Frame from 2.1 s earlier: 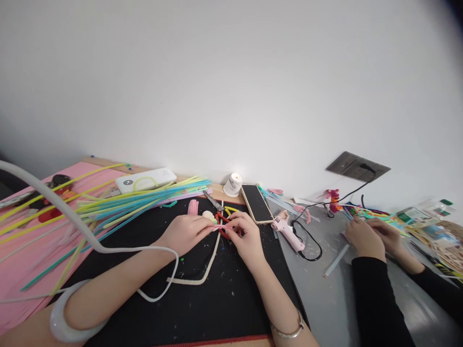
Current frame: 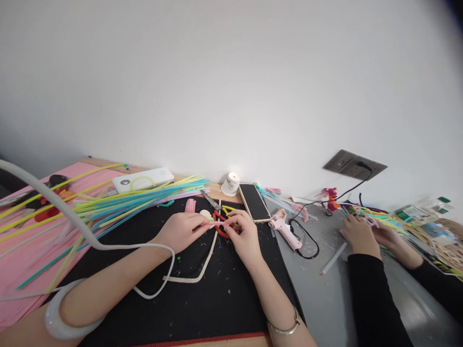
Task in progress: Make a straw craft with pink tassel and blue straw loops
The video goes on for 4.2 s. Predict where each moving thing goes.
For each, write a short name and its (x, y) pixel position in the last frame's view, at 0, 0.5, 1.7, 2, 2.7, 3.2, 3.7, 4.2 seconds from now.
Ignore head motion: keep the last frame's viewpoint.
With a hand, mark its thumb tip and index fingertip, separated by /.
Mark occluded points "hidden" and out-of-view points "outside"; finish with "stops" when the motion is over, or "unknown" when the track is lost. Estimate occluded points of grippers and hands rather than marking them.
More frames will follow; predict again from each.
short pink straw strip: (218, 224) (219, 223) (218, 223) (218, 223) (218, 222) (218, 222) (220, 215) (203, 230)
left hand: (211, 224)/(206, 229) (209, 224)/(213, 225) (209, 223)/(209, 227) (210, 223)/(208, 228) (209, 221)/(210, 225) (209, 222)/(211, 226) (194, 203)/(194, 196) (193, 211)/(195, 196)
right hand: (226, 224)/(224, 227) (228, 224)/(226, 226) (226, 224)/(225, 226) (226, 223)/(225, 226) (227, 223)/(224, 225) (228, 223)/(226, 224) (232, 221)/(230, 223) (217, 236)/(209, 232)

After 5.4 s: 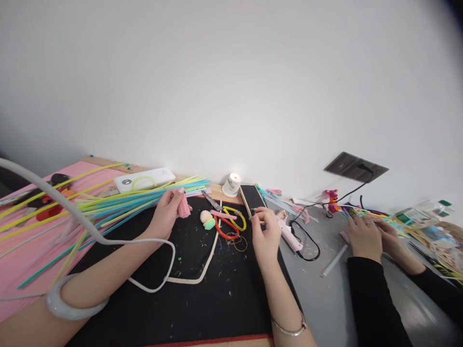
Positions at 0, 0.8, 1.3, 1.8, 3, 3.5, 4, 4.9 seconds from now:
short pink straw strip: hidden (264, 212) (222, 228) (212, 207) hidden hidden hidden hidden
pink straw tassel bundle: (183, 205) (192, 214) (202, 244) (199, 224) hidden (194, 212) stops
pink hot glue gun: (288, 233) (288, 233) (288, 233) (288, 233) (288, 206) (225, 227) (221, 229) (225, 225)
left hand: (187, 189)/(184, 196) (201, 197)/(203, 208) (220, 228)/(218, 245) (210, 209)/(212, 222) unknown
right hand: (257, 215)/(254, 222) (276, 212)/(274, 210) (234, 221)/(231, 222) (288, 211)/(285, 221) (282, 217)/(284, 210) (225, 237)/(218, 223) (219, 241)/(212, 229) (222, 235)/(215, 221)

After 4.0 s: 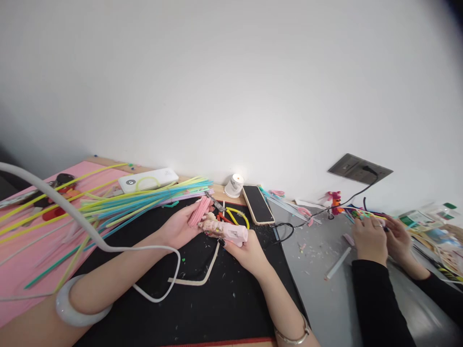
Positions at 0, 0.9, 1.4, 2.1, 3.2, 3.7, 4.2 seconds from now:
pink hot glue gun: (226, 230) (230, 227) (234, 224) (238, 220) (293, 210) hidden hidden
left hand: (204, 201)/(213, 204) (204, 201)/(215, 203) (207, 203)/(215, 204) (209, 204)/(216, 209) (204, 199)/(214, 205) (204, 198)/(214, 206) (207, 204)/(219, 212)
right hand: (223, 243)/(216, 231) (226, 236)/(219, 222) (228, 233)/(223, 225) (234, 230)/(231, 220) (285, 215)/(290, 211) unknown

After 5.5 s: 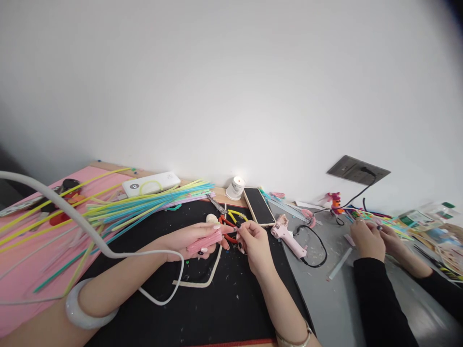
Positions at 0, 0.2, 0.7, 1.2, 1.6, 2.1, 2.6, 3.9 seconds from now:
short pink straw strip: hidden (235, 222) (226, 227) (211, 238) (211, 238) hidden hidden hidden
pink straw tassel bundle: (204, 242) (204, 236) (205, 233) (207, 231) (208, 234) (209, 236) (209, 235) (212, 231)
left hand: (222, 227)/(234, 231) (218, 220)/(230, 224) (218, 218)/(229, 218) (218, 222)/(226, 212) (219, 223)/(228, 213) (222, 224)/(229, 214) (221, 223)/(228, 221) (221, 221)/(227, 213)
right hand: (238, 223)/(241, 232) (248, 219)/(250, 226) (241, 223)/(239, 228) (225, 231)/(229, 239) (224, 229)/(228, 237) (225, 227)/(227, 233) (224, 229)/(225, 223) (218, 234)/(219, 217)

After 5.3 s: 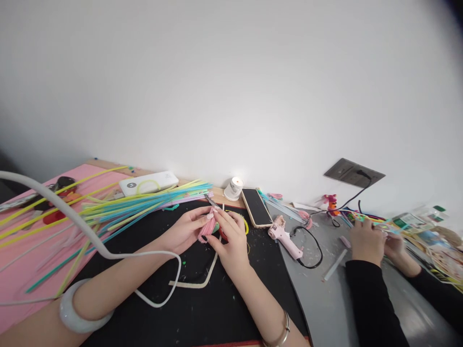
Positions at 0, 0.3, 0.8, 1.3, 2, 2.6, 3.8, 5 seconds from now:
pink straw tassel bundle: (208, 227) (202, 218) (202, 217) (206, 223) (213, 216) (214, 218) (213, 217) (205, 217)
left hand: (215, 217)/(219, 209) (208, 210)/(211, 200) (207, 208)/(208, 203) (213, 211)/(213, 208) (215, 219)/(214, 211) (215, 219)/(216, 214) (214, 217)/(215, 212) (211, 219)/(212, 218)
right hand: (207, 233)/(212, 210) (201, 224)/(205, 203) (201, 224)/(206, 204) (219, 221)/(221, 201) (225, 212)/(225, 215) (223, 214)/(217, 215) (222, 212)/(216, 214) (223, 219)/(221, 206)

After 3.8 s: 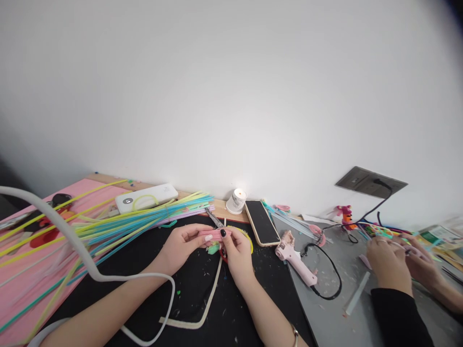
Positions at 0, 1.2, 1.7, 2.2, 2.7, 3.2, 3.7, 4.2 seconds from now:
pink straw tassel bundle: (212, 236) (204, 235) (194, 228) (191, 222) (189, 218) (190, 221) stops
red and yellow scissors: (221, 228) (221, 228) (225, 235) (230, 227) (225, 233) (219, 238) stops
left hand: (213, 237)/(214, 230) (210, 239)/(212, 237) (203, 230)/(199, 233) (197, 220)/(194, 227) (194, 219)/(196, 214) (194, 221)/(190, 229) stops
right hand: (222, 231)/(215, 232) (223, 238)/(221, 223) (238, 253)/(234, 236) (239, 242)/(242, 241) (222, 245)/(227, 239) (219, 250)/(228, 251) stops

